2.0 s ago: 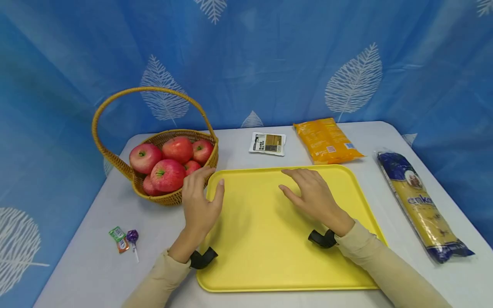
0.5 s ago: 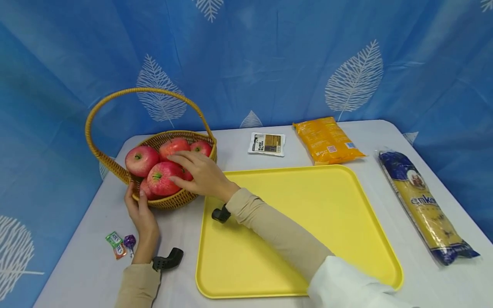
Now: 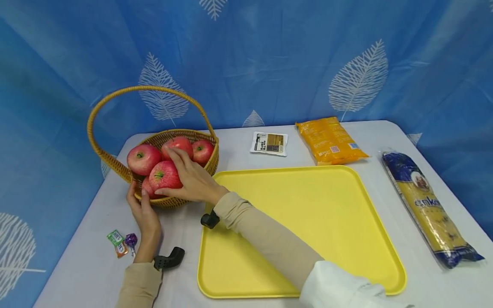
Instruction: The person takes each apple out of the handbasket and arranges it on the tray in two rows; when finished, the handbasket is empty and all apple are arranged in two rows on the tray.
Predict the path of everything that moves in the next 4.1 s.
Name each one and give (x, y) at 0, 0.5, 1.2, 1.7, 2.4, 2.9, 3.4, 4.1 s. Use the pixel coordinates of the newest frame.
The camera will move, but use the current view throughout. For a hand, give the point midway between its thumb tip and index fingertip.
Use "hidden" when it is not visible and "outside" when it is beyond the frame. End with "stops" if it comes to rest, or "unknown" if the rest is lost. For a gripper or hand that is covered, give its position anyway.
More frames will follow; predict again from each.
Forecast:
red apple: (166, 176) (166, 178) (171, 175) (180, 182) (216, 178) (223, 186) stops
right hand: (162, 170) (158, 176) (164, 182) (175, 186) (212, 179) (219, 185) (214, 189) (220, 183)

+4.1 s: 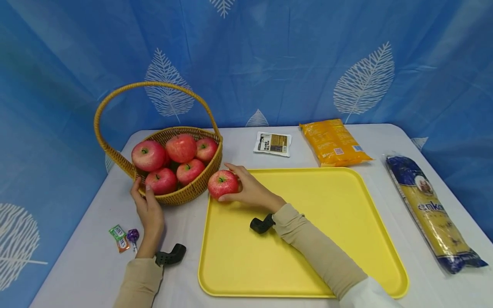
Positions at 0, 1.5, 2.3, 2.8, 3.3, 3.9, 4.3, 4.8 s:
red apple: (181, 148) (181, 148) (181, 148) (180, 148) (181, 147) (186, 149) (190, 151) (196, 152)
right hand: (223, 180) (188, 144) (181, 135) (183, 137) (179, 138) (180, 145) (185, 147) (196, 148)

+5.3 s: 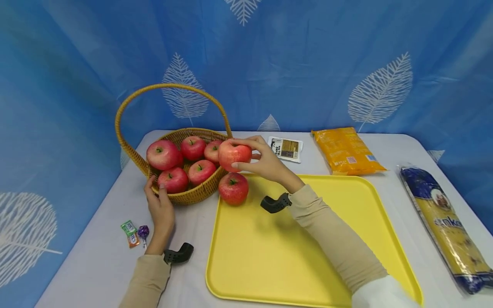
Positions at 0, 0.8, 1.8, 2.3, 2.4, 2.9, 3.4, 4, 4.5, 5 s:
red apple: (234, 156) (275, 180) (276, 188) stops
right hand: (234, 153) (274, 180) (277, 187) (277, 190) (277, 190) (283, 182) (284, 178) (272, 182) (239, 183) (201, 181)

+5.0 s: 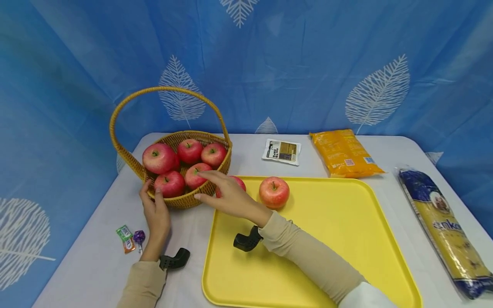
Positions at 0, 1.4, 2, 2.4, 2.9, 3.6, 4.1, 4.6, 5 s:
red apple: (159, 158) (159, 158) (159, 158) (153, 159) (157, 158) (162, 164) (164, 166) (165, 169) (175, 173)
right hand: (197, 186) (160, 153) (159, 155) (155, 158) (159, 158) (155, 167) (160, 170) (161, 174) (171, 176)

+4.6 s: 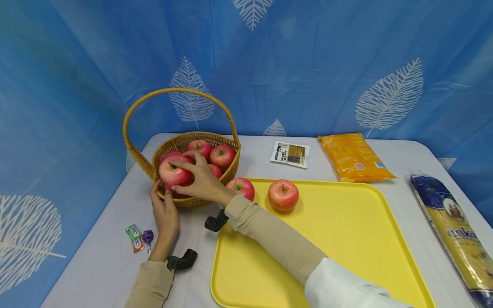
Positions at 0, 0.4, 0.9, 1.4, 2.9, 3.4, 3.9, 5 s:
red apple: (176, 170) (185, 175) (208, 165) (246, 154) (328, 195) stops
right hand: (172, 175) (181, 177) (205, 166) (244, 155) (328, 197) (331, 198) (334, 194) (330, 176)

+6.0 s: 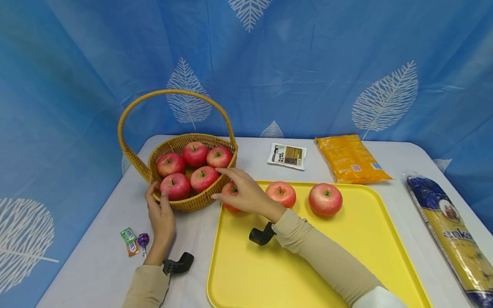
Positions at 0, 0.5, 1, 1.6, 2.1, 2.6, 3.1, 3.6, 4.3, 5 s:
red apple: (204, 179) (204, 179) (204, 179) (201, 180) (201, 178) (198, 175) (202, 169) (203, 170) (223, 177) (319, 171)
right hand: (216, 183) (199, 173) (196, 173) (197, 175) (198, 175) (196, 172) (198, 168) (198, 167) (218, 175) (317, 168)

